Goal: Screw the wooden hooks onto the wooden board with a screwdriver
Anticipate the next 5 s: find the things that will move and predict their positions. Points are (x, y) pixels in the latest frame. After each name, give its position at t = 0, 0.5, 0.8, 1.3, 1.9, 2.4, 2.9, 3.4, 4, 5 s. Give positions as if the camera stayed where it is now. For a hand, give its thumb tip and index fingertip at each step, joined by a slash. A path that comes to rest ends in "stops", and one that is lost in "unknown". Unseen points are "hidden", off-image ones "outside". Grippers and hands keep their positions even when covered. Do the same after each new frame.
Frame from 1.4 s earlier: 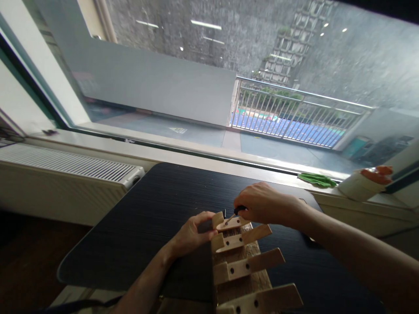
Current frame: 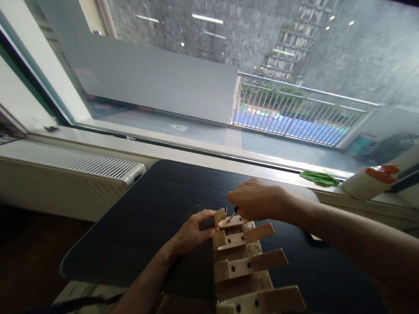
right hand: (245, 208)/(242, 209) (238, 208)/(239, 213) (241, 211)/(237, 211) (242, 210)/(244, 214) (245, 208)/(239, 211) (241, 210)/(240, 210) (246, 206)/(242, 209) (246, 209)/(240, 208) (245, 207)/(252, 212) (242, 210)/(247, 213)

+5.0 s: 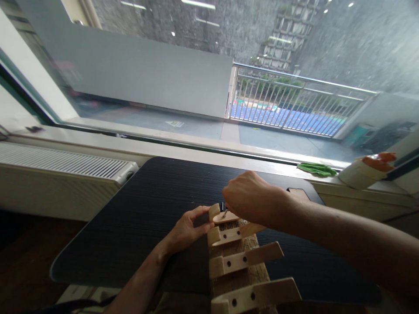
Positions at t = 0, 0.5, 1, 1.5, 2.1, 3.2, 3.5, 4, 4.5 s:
right hand: (236, 206)/(241, 209) (238, 202)/(232, 203) (239, 204)/(244, 208) (237, 203)/(231, 205) (237, 206)/(231, 207) (238, 205)/(233, 209) (239, 206)/(241, 210) (237, 205)/(231, 208) (236, 207)/(242, 214)

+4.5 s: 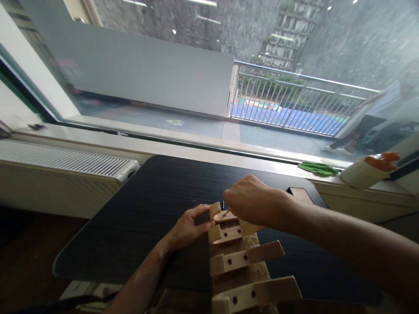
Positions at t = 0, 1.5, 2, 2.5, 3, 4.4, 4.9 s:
small black-handled screwdriver: (228, 209) (229, 209) (229, 209) (228, 208) (226, 208) (235, 200) (235, 201)
left hand: (214, 223)/(219, 210) (214, 222)/(219, 210) (214, 222)/(218, 210) (214, 222)/(220, 210) (215, 222)/(220, 210) (231, 215)/(229, 218) (232, 213)/(229, 216)
right hand: (237, 205)/(243, 212) (242, 207)/(236, 208) (241, 209)/(245, 215) (239, 205)/(233, 208) (238, 204)/(240, 211) (234, 210)/(230, 202) (239, 196)/(235, 200)

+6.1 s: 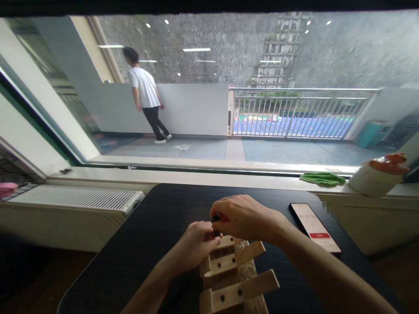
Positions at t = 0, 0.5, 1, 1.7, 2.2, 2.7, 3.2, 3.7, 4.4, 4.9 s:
right hand: (218, 224)/(215, 220) (220, 220)/(212, 224) (219, 225)/(213, 230) (217, 221)/(218, 227) (220, 222)/(220, 223) (223, 221)/(220, 228) (219, 221)/(221, 219) (220, 226)/(220, 229) (224, 227)/(220, 230) (220, 223)/(223, 226)

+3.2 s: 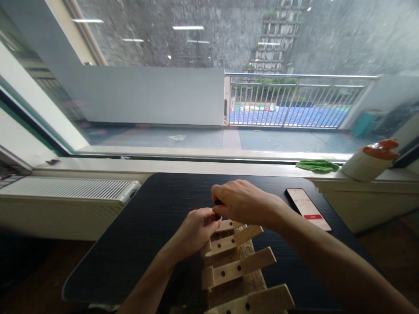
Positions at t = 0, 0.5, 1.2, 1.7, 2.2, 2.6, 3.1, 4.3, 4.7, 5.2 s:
left hand: (220, 222)/(221, 225) (220, 222)/(220, 227) (219, 221)/(220, 228) (220, 222)/(221, 229) (220, 221)/(222, 227) (221, 223)/(220, 229) (221, 222)/(221, 215) (215, 211)/(216, 195) (217, 212)/(218, 198) (215, 213)/(221, 197)
right hand: (218, 205)/(220, 203) (219, 210)/(219, 213) (223, 211)/(219, 214) (219, 207)/(222, 210) (221, 209)/(221, 212) (219, 205)/(222, 209) (221, 205)/(220, 211) (247, 218)/(240, 213) (249, 218)/(238, 215) (248, 217)/(241, 217)

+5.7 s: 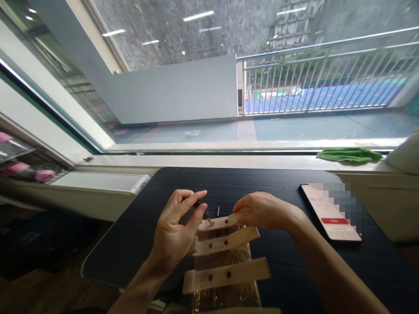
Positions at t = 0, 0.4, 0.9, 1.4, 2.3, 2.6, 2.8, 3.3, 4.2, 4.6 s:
left hand: (203, 209)/(206, 193) (202, 211)/(205, 193) (203, 212)/(204, 202) (201, 211)/(197, 196) (204, 209)/(202, 202) (204, 208)/(204, 200) stops

